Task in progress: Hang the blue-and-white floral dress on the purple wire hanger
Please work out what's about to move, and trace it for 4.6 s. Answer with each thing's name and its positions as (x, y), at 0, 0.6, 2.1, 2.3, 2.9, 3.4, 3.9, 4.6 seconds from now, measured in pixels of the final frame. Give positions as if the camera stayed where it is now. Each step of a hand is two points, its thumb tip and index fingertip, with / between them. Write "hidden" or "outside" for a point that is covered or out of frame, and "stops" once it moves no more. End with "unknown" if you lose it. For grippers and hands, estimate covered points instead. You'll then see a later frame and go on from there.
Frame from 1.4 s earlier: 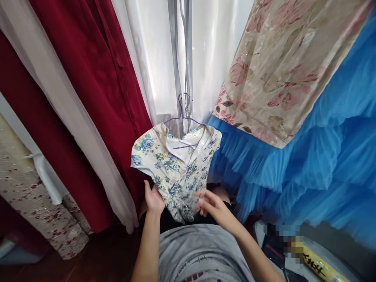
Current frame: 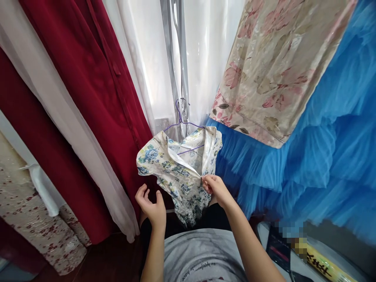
blue-and-white floral dress: (183, 172) (184, 167) (190, 173) (194, 179) (205, 196) (210, 176) (188, 171) (186, 167)
left hand: (162, 189)/(150, 185) (189, 186)/(188, 187) (145, 155)/(144, 159) (167, 162)/(165, 166) (212, 171)/(214, 168) (187, 179)/(185, 184) (161, 171)/(157, 174) (155, 130)/(156, 122)
right hand: (201, 177)/(204, 184) (187, 178)/(190, 184) (184, 159)/(188, 163) (198, 165)/(199, 172) (209, 171)/(208, 173) (230, 149)/(233, 145) (198, 129)/(198, 129) (200, 130)/(201, 133)

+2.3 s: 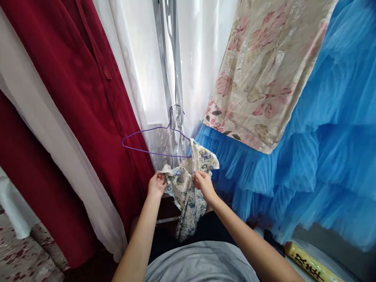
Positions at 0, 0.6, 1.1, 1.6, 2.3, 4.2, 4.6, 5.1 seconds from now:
blue-and-white floral dress: (189, 188) (201, 207) (206, 185) (183, 180) (181, 175) (193, 177) (184, 183) (188, 187)
purple wire hanger: (164, 137) (164, 137) (164, 137) (164, 137) (174, 136) (199, 123) (187, 129) (184, 135)
left hand: (161, 170)/(159, 175) (207, 180)/(210, 176) (182, 188)/(180, 193) (154, 181)/(150, 185) (148, 137)/(150, 128) (157, 170)/(164, 167) (167, 191)/(164, 187) (170, 201)/(168, 197)
right hand: (193, 173)/(195, 180) (204, 180)/(203, 182) (225, 156)/(227, 152) (192, 136)/(193, 136) (194, 137)/(196, 140) (236, 139)/(231, 142) (229, 138)/(222, 140) (231, 146)/(225, 149)

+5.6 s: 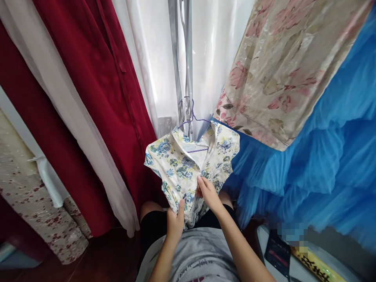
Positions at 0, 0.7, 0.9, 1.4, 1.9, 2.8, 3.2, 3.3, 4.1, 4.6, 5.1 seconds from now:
blue-and-white floral dress: (189, 171) (189, 172) (189, 170) (196, 164) (189, 162) (193, 166) (201, 167) (205, 167) (192, 202) (198, 200) (185, 168)
left hand: (184, 200)/(182, 195) (181, 198)/(178, 195) (180, 199)/(178, 196) (197, 188)/(194, 183) (203, 192)/(205, 194) (164, 118)/(165, 122) (171, 158)/(171, 163) (177, 160)/(177, 164) (201, 167)/(203, 167) (178, 201)/(169, 201) (158, 148)/(153, 150)
right hand: (198, 178)/(197, 189) (196, 180)/(198, 185) (195, 179)/(198, 185) (200, 184)/(202, 191) (204, 135)/(204, 140) (200, 147)/(205, 150) (206, 154)/(208, 158) (220, 155)/(221, 160) (195, 183)/(190, 178) (212, 195)/(215, 191) (200, 145)/(205, 149)

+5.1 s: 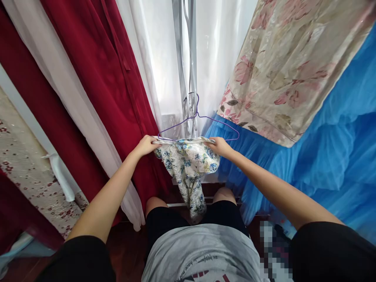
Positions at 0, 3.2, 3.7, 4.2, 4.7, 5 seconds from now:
purple wire hanger: (198, 125) hidden hidden hidden (186, 125) (186, 125)
right hand: (204, 143)/(209, 147) (268, 252)/(217, 200) (221, 204)/(207, 207) (206, 188)/(203, 196) (196, 175)/(201, 182) (197, 177)/(200, 184)

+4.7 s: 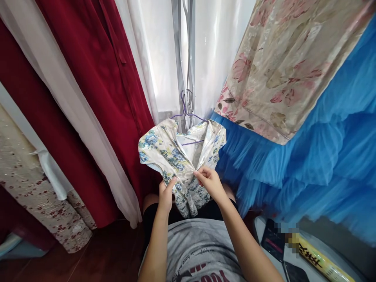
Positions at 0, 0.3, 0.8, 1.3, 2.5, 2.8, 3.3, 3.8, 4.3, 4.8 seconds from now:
blue-and-white floral dress: (183, 164) (184, 164) (187, 165) (187, 164) (199, 170) (199, 181) (210, 202) (216, 166) (192, 164) (196, 165)
left hand: (176, 177)/(175, 172) (167, 178)/(159, 175) (190, 179)/(191, 180) (185, 156)/(185, 153) (176, 165)/(176, 167) (195, 166)/(198, 167) (211, 184)/(212, 181) (185, 171)/(178, 178) (157, 155)/(148, 163) (161, 155)/(156, 159)
right hand: (193, 170)/(199, 177) (194, 173)/(198, 179) (188, 148)/(194, 154) (187, 123)/(188, 127) (206, 163)/(207, 170) (197, 186)/(198, 179) (214, 177)/(213, 182) (235, 127)/(234, 128) (202, 129)/(202, 129) (206, 125)/(205, 124)

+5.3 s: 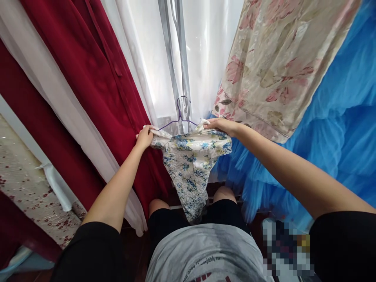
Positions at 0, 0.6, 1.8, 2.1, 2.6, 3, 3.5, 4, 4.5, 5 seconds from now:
blue-and-white floral dress: (191, 164) (195, 165) (179, 166) (187, 164) (190, 171) (188, 170) (188, 171) (188, 174) (187, 174) (193, 168)
purple wire hanger: (180, 125) (181, 120) (194, 120) (189, 117) (192, 126) stops
left hand: (152, 133)/(154, 129) (166, 130)/(159, 137) unknown
right hand: (202, 128)/(202, 128) (215, 118)/(224, 124) (221, 139)/(227, 129) (219, 134)/(225, 124) (205, 160)/(204, 144) (196, 172)/(196, 180) (201, 173)/(200, 178) (209, 177)/(208, 182) (206, 178)/(208, 182) (198, 186)/(201, 193)

